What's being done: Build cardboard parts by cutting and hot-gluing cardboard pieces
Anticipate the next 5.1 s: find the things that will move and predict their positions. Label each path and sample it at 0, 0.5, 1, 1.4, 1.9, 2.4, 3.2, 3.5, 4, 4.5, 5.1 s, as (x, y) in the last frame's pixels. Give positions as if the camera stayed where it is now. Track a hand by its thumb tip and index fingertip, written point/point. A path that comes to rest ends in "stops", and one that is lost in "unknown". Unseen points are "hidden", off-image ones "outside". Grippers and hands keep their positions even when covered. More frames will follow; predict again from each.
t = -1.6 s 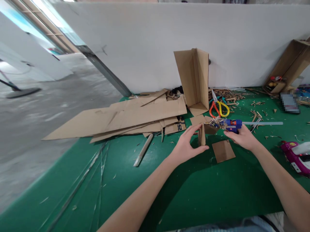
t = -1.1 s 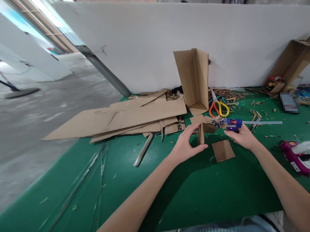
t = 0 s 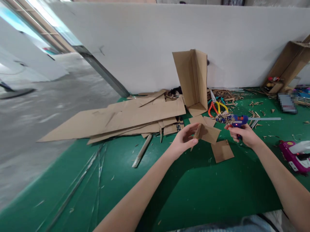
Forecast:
blue hot glue gun: (236, 121) (237, 122) (231, 126) (232, 126) (231, 127) (232, 127) stops
small L-shaped cardboard assembly: (204, 133) (202, 137) (203, 139) (202, 140) (202, 141) stops
left hand: (200, 139)/(200, 125) (185, 135)/(196, 130) (188, 137)/(197, 132) (186, 137)/(197, 133) (186, 137)/(196, 132) (184, 135)/(194, 131) (183, 134)/(194, 132) (184, 134)/(195, 131) (184, 134)/(195, 132) (183, 134)/(194, 132) (184, 132)/(194, 131)
right hand: (227, 129)/(226, 129) (229, 127)/(228, 134) (226, 130)/(228, 137) (226, 130)/(229, 137) (226, 130)/(230, 137) (227, 131)/(232, 137) (227, 132)/(234, 139) stops

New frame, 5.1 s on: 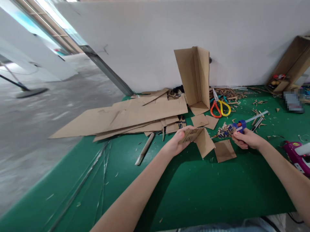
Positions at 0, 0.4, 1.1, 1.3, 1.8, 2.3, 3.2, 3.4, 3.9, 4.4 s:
blue hot glue gun: (236, 128) (236, 129) (237, 129) (237, 129) (237, 130) (238, 130) (242, 111) (234, 113) (232, 117) (232, 117)
small L-shaped cardboard assembly: (201, 139) (200, 139) (199, 139) (199, 138) (199, 138) (198, 138) (202, 141) (204, 135) (200, 127) (194, 119)
left hand: (185, 131)/(195, 130) (183, 131)/(195, 130) (184, 131)/(194, 129) (184, 130)/(194, 130) (182, 130)/(192, 129) (182, 130)/(192, 129) (185, 135)/(197, 131) (190, 138)/(199, 127) (193, 134)/(192, 123) (197, 134)/(189, 126)
right hand: (231, 134)/(238, 139) (231, 134)/(240, 141) (232, 134)/(242, 142) (232, 135)/(242, 142) (233, 135)/(241, 142) (234, 136)/(243, 143) (238, 119)/(239, 109) (238, 119)/(240, 107) (230, 130)/(227, 124) (224, 160)/(221, 144)

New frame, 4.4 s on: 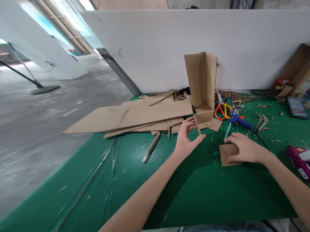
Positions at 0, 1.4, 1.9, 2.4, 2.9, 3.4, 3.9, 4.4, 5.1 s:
small L-shaped cardboard assembly: (201, 121) (205, 124) (208, 134) (209, 135) stops
small cardboard square: (230, 155) (222, 140) (221, 138) (221, 138) (221, 138) (221, 137) (223, 138) (224, 140) (222, 138)
left hand: (204, 135)/(196, 127) (209, 140)/(199, 119) (209, 145)/(208, 124) (213, 148)/(210, 125) (212, 148)/(211, 125) (212, 148)/(211, 125) (215, 151)/(217, 131) (212, 150)/(220, 139) (213, 148)/(218, 136)
right hand: (228, 161)/(226, 146) (225, 142)/(224, 140) (224, 141)/(220, 137) (225, 139)/(220, 136) (224, 140)/(220, 137) (226, 134)/(222, 133) (230, 133)/(229, 130) (233, 131)/(229, 130) (231, 133)/(230, 126)

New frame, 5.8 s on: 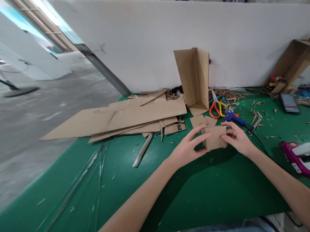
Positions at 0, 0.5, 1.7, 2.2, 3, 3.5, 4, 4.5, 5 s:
blue hot glue gun: (232, 117) (232, 117) (232, 117) (232, 117) (232, 117) (240, 109) (229, 130) (217, 144) (219, 145)
small L-shaped cardboard assembly: (205, 135) (207, 133) (206, 133) (204, 137) (204, 135) (200, 131) (196, 126) (202, 133) (203, 137)
small cardboard square: (216, 138) (217, 139) (217, 139) (214, 131) (204, 121) (197, 116) (195, 116) (208, 124) (209, 127)
left hand: (207, 148)/(212, 135) (206, 148)/(214, 139) (206, 148)/(213, 138) (208, 146)/(206, 128) (192, 128)/(199, 124) (186, 124)/(195, 123) (188, 124)/(189, 122) (200, 133)/(200, 126) (202, 137)/(202, 127)
right hand: (221, 137)/(221, 126) (222, 138)/(222, 127) (221, 138)/(221, 127) (228, 125)/(223, 124) (243, 126)/(240, 118) (242, 118)/(245, 106) (229, 136)/(226, 127) (225, 145)/(220, 139) (225, 146)/(222, 140)

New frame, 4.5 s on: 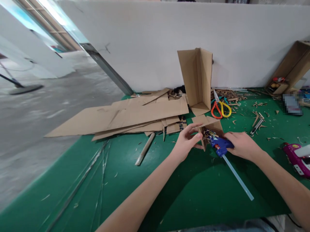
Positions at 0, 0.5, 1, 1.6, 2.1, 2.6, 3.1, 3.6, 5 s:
blue hot glue gun: (219, 144) (221, 144) (222, 144) (223, 146) (223, 147) (223, 147) (223, 148) stops
small cardboard square: (210, 124) (212, 126) (211, 126) (212, 127) (212, 128) (212, 128) stops
right hand: (227, 145)/(222, 139) (227, 146)/(224, 140) (228, 146)/(225, 141) (231, 147)/(227, 144) (230, 147)/(225, 143) (233, 148)/(229, 146) (230, 147)/(223, 141) (231, 148)/(228, 147) (233, 147)/(228, 147)

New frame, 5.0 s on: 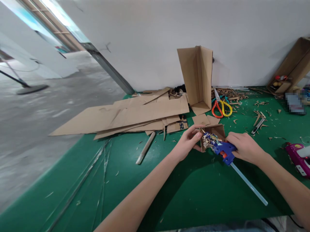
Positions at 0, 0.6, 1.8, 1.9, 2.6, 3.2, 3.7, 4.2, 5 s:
blue hot glue gun: (224, 150) (224, 150) (222, 145) (222, 144) (222, 142) (223, 140) (225, 137) (225, 137) (220, 143)
small cardboard square: (213, 130) (213, 130) (212, 126) (212, 126) (209, 123) (208, 122) (205, 120) (204, 120) (208, 125)
left hand: (202, 132)/(205, 128) (202, 132)/(206, 128) (201, 136)/(205, 127) (202, 137)/(204, 127) (201, 134)/(202, 125) (200, 130)/(201, 123) (198, 128)/(199, 122) (198, 129)/(199, 122) (201, 133)/(202, 126)
right hand: (233, 147)/(228, 146) (231, 146)/(223, 142) (231, 145)/(226, 140) (230, 146)/(226, 140) (232, 144)/(230, 141) (233, 142)/(228, 137) (233, 140)/(233, 137) (233, 141)/(228, 132) (229, 145)/(225, 138)

